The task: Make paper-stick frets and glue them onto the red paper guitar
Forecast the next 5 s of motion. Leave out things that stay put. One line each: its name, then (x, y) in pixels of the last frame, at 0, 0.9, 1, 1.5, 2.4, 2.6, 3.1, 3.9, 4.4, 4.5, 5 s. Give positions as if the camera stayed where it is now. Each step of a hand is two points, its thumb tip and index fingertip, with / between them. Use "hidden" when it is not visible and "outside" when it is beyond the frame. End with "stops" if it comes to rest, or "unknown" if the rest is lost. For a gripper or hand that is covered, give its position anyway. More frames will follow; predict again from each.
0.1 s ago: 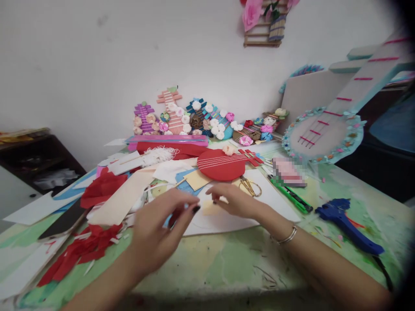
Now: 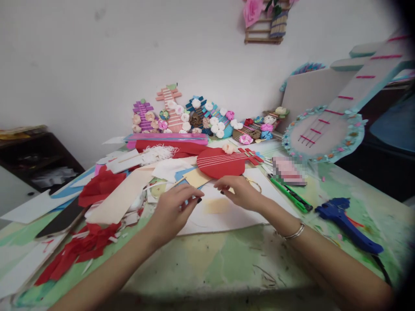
small yellow paper sheet: (217, 206) (214, 205) (213, 198) (216, 202) (216, 203) (216, 202) (215, 199) (215, 199) (216, 197) (215, 197) (220, 201)
left hand: (193, 203)/(200, 202) (210, 202)/(209, 201) (208, 197)/(210, 196) (211, 208)/(212, 213) (207, 197)/(208, 200) (213, 197)/(212, 194) (210, 195)/(213, 199) (212, 197)/(214, 200) (211, 196)/(215, 201) (213, 195)/(213, 203) (206, 203)/(217, 205)
right hand: (223, 194)/(214, 192) (222, 199)/(221, 200) (222, 195)/(220, 197) (226, 203)/(223, 209) (224, 195)/(223, 195) (220, 197)/(222, 195) (219, 196)/(221, 198) (221, 199)/(221, 204) (222, 193)/(220, 199) (223, 197)/(216, 199) (226, 206)/(218, 201)

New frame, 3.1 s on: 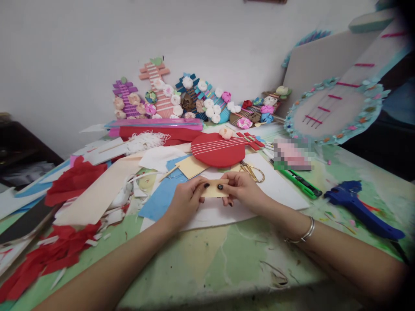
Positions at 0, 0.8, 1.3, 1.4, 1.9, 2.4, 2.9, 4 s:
small yellow paper sheet: (214, 189) (215, 189) (216, 186) (214, 186) (220, 191) (212, 184) (221, 194) (225, 199)
left hand: (208, 184)/(211, 188) (210, 186)/(212, 190) (208, 186)/(213, 190) (211, 184)/(212, 193) (203, 193)/(215, 195) (209, 185)/(205, 195) (211, 184)/(208, 193) (211, 194)/(210, 203)
right hand: (219, 185)/(220, 187) (221, 188)/(221, 194) (222, 181)/(219, 189) (223, 186)/(215, 189) (226, 195)/(217, 191) (226, 187)/(224, 193) (218, 178)/(221, 186) (217, 180)/(223, 190)

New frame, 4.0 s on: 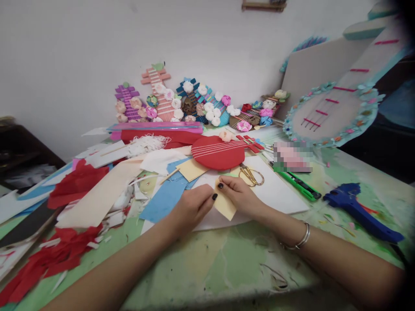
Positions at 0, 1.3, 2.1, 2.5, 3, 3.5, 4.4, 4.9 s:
small yellow paper sheet: (224, 201) (215, 193) (215, 196) (213, 196) (214, 197) (214, 196) (214, 191) (213, 192)
left hand: (211, 197)/(210, 205) (208, 199)/(211, 202) (206, 203)/(208, 206) (205, 203)/(208, 205) (201, 205)/(203, 206) (203, 203)/(204, 201) (211, 194)/(212, 199) (205, 196)/(210, 201)
right hand: (217, 183)/(223, 193) (224, 195)/(222, 200) (227, 199)/(224, 201) (226, 197)/(218, 201) (226, 198)/(223, 199) (227, 198)/(224, 199) (219, 191)/(219, 198) (221, 192)/(219, 200)

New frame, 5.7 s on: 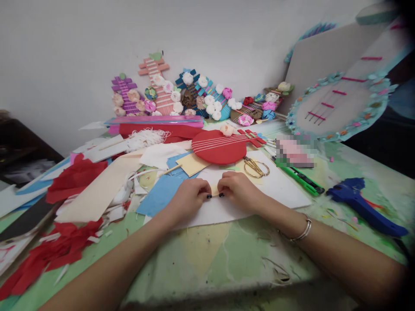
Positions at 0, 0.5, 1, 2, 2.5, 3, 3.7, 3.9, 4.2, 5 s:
left hand: (203, 194)/(210, 198) (205, 190)/(211, 196) (214, 190)/(214, 192) (210, 185)/(210, 191) (208, 189)/(210, 194) (214, 193)/(215, 196) (212, 192)/(215, 194) (213, 192)/(215, 194) (209, 190)/(213, 194) (207, 190)/(214, 194)
right hand: (228, 190)/(221, 195) (226, 189)/(220, 193) (227, 189)/(223, 192) (216, 185)/(216, 189) (215, 192)/(215, 194) (218, 190)/(219, 196) (218, 189)/(216, 197) (218, 189)/(215, 195) (216, 188)/(212, 194) (219, 186)/(216, 196)

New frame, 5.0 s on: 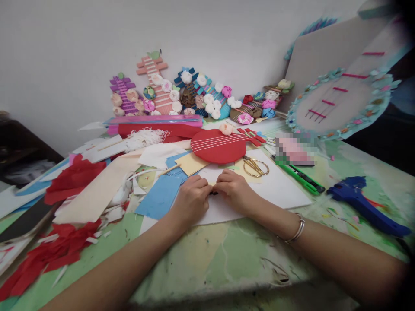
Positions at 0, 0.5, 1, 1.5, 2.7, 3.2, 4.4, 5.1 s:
right hand: (218, 186)/(215, 195) (218, 184)/(217, 190) (221, 183)/(217, 188) (223, 183)/(218, 188) (224, 180)/(219, 180) (218, 183)/(216, 186) (215, 186)/(216, 190) (215, 185)/(219, 192)

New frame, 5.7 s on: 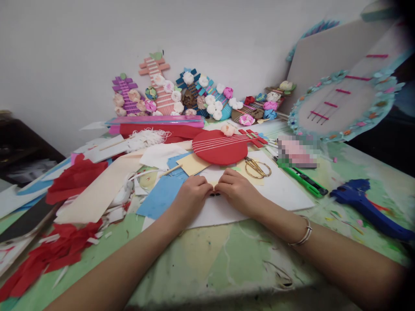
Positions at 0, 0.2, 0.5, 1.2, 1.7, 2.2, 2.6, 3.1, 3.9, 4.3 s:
left hand: (212, 188)/(212, 192) (215, 188)/(214, 193) (212, 189)/(212, 193) (208, 192)/(209, 195) (208, 190)/(208, 197) (210, 190)/(208, 197) (210, 189)/(209, 197) (203, 195)/(207, 198) (212, 191)/(214, 192) (213, 194)/(213, 196)
right hand: (216, 187)/(216, 192) (218, 187)/(217, 194) (221, 186)/(221, 193) (221, 188)/(222, 195) (223, 188)/(222, 194) (223, 186)/(221, 193) (223, 186)/(222, 192) (226, 187)/(224, 193) (218, 191)/(214, 191) (217, 194)/(215, 194)

